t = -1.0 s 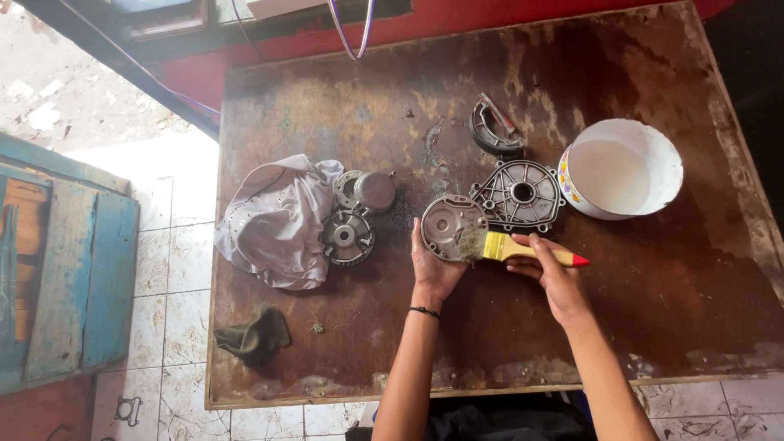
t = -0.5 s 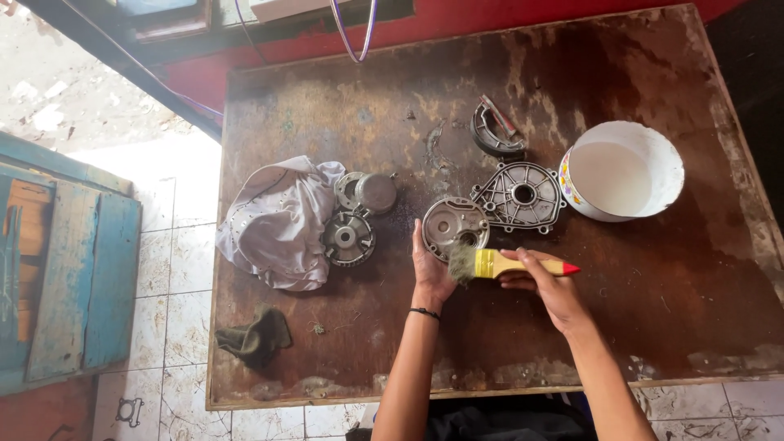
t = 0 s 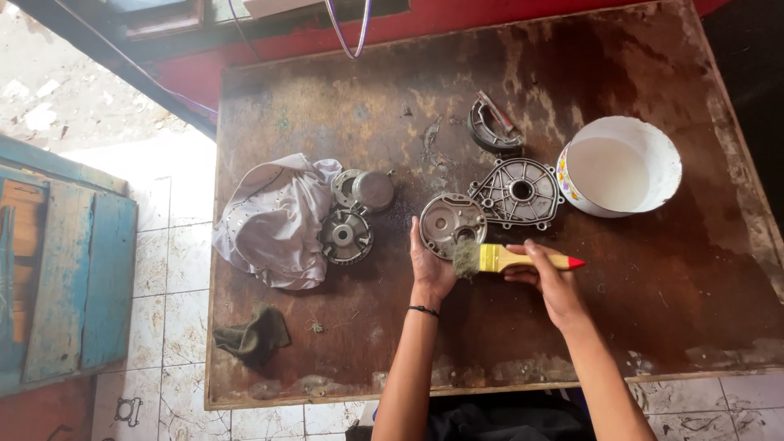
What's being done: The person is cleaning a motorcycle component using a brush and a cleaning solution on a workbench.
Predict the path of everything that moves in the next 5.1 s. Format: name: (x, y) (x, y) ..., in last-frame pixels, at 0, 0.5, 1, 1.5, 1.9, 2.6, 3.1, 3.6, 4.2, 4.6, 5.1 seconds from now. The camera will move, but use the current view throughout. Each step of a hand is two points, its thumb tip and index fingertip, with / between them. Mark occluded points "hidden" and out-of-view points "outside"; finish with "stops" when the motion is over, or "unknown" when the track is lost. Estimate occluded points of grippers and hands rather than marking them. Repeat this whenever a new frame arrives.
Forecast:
right hand: (532, 246)/(515, 247) (540, 244)/(525, 241) (519, 252)/(505, 253) (533, 242)/(514, 242) (539, 239)/(521, 238) (535, 241)/(518, 239) (521, 250)/(507, 248) (539, 237)/(520, 235) (514, 250)/(500, 251) (516, 247)/(500, 247) (537, 238)/(521, 236)

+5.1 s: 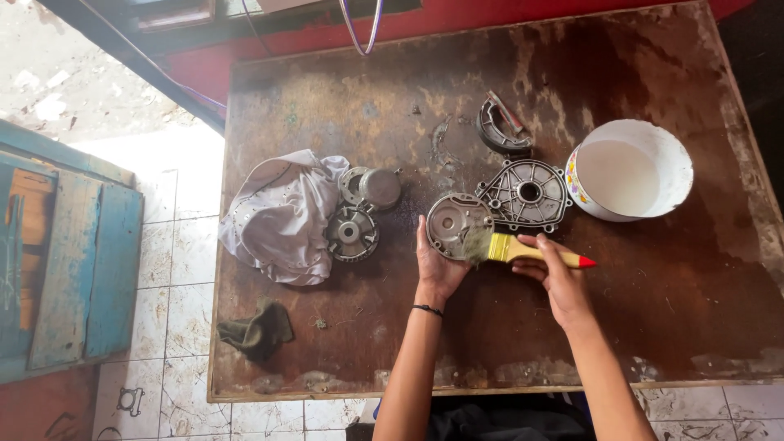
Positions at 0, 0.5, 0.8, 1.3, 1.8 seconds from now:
yellow paintbrush with red tip: (526, 251) (510, 261) (519, 256) (508, 265) (532, 252)
right hand: (544, 240)/(528, 238) (525, 251)/(509, 248) (534, 244)/(516, 245) (523, 253)/(507, 252) (551, 242)/(532, 239)

